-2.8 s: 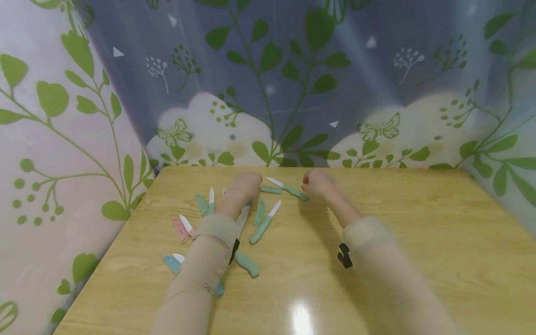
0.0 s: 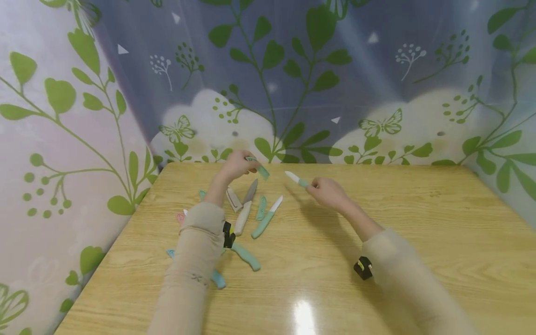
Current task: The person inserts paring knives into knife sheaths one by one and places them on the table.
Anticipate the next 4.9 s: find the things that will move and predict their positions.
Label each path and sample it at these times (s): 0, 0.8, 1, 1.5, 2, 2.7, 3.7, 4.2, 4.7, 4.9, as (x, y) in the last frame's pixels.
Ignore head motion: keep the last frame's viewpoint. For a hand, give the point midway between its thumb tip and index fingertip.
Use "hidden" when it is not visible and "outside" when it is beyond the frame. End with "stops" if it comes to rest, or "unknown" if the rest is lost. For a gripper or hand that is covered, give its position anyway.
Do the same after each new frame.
mint green knife with white blade: (304, 184) (301, 192) (299, 192) (300, 195) stops
mint green knife sheath: (259, 167) (259, 159) (260, 161) (260, 164) (265, 168) (268, 171) (274, 175) (276, 177) (280, 179) (282, 181)
left hand: (260, 164) (260, 156) (260, 157) (261, 160) (265, 163) (270, 166) (276, 170) (279, 173) (283, 176) (283, 177)
right hand: (308, 190) (306, 198) (305, 199) (305, 201) stops

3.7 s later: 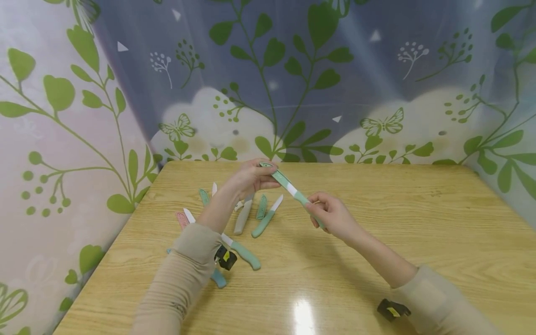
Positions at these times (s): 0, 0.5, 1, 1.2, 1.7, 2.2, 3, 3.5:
mint green knife with white blade: (300, 196) (300, 197) (301, 197) (301, 197) (301, 197) (302, 198) (320, 196) (348, 187)
mint green knife sheath: (275, 174) (277, 176) (281, 179) (282, 180) (283, 182) (285, 182) (304, 180) (333, 168)
left hand: (277, 169) (280, 172) (284, 175) (284, 176) (285, 177) (287, 175) (272, 184) (266, 198)
right hand: (304, 204) (304, 204) (304, 204) (304, 205) (305, 205) (305, 205) (323, 205) (348, 194)

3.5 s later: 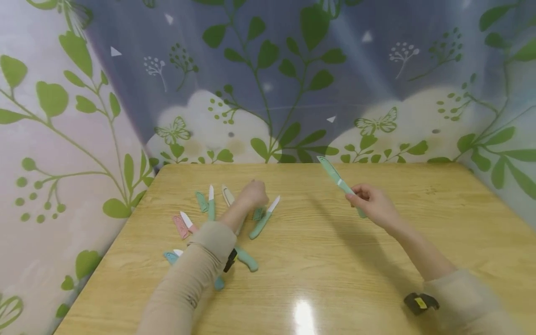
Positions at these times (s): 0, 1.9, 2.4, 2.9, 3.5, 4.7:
mint green knife with white blade: (343, 186) hidden hidden (442, 203) hidden (441, 203)
mint green knife sheath: (328, 168) hidden hidden (430, 189) hidden (431, 189)
mint green knife sheath: (259, 213) hidden hidden (272, 201) (270, 195) (243, 191)
left hand: (262, 199) (265, 207) (265, 206) (267, 206) (265, 200) (246, 192)

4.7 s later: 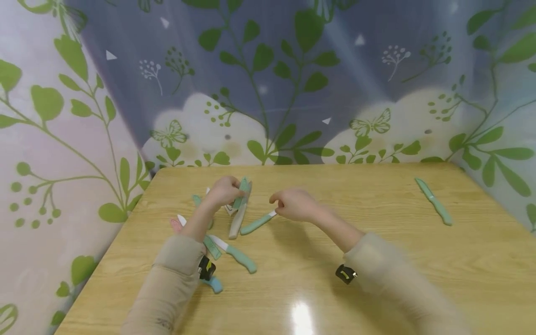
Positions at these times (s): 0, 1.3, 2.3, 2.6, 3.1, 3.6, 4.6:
mint green knife with white blade: (263, 221) (272, 220) (282, 211) (283, 204) (279, 205) stops
mint green knife sheath: (241, 193) (243, 194) (241, 182) (240, 179) (242, 175) (244, 173) (251, 175)
left hand: (244, 193) (247, 195) (246, 181) (245, 177) (245, 174) (248, 171) (255, 172)
right hand: (274, 205) (271, 220) (284, 215) (284, 210) (279, 209) stops

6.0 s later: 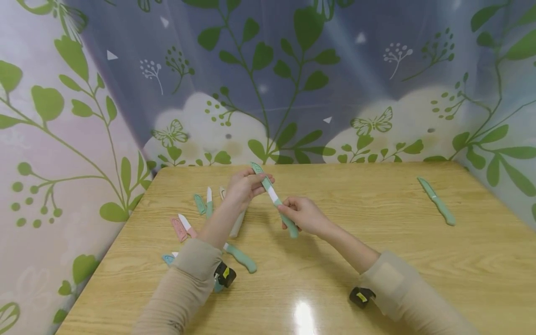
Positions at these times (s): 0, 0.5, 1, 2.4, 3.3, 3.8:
mint green knife with white blade: (280, 207) (281, 205) (282, 204) (279, 196) (302, 187) (346, 182)
mint green knife sheath: (261, 176) (264, 174) (266, 175) (264, 180) (286, 173) (331, 166)
cream white knife sheath: (224, 194) (224, 194) (224, 194) (224, 194) (224, 194) (238, 205)
left hand: (265, 174) (269, 173) (271, 174) (265, 179) (234, 189) (233, 199)
right hand: (279, 209) (279, 206) (280, 204) (281, 203) (307, 198) (344, 191)

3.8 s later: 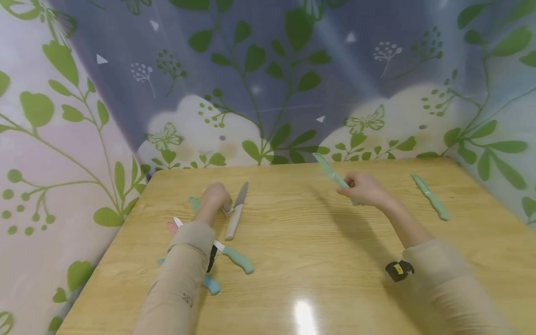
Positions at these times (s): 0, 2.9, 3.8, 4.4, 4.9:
mint green knife with white blade: (338, 181) (409, 191) (412, 197) stops
mint green knife sheath: (323, 165) (400, 178) (403, 183) stops
cream white knife sheath: (226, 207) (213, 184) (219, 181) (214, 181) (211, 182)
left hand: (228, 200) (220, 188) (228, 185) (224, 184) (221, 185)
right hand: (337, 190) (395, 189) (292, 182) (244, 203) (237, 211)

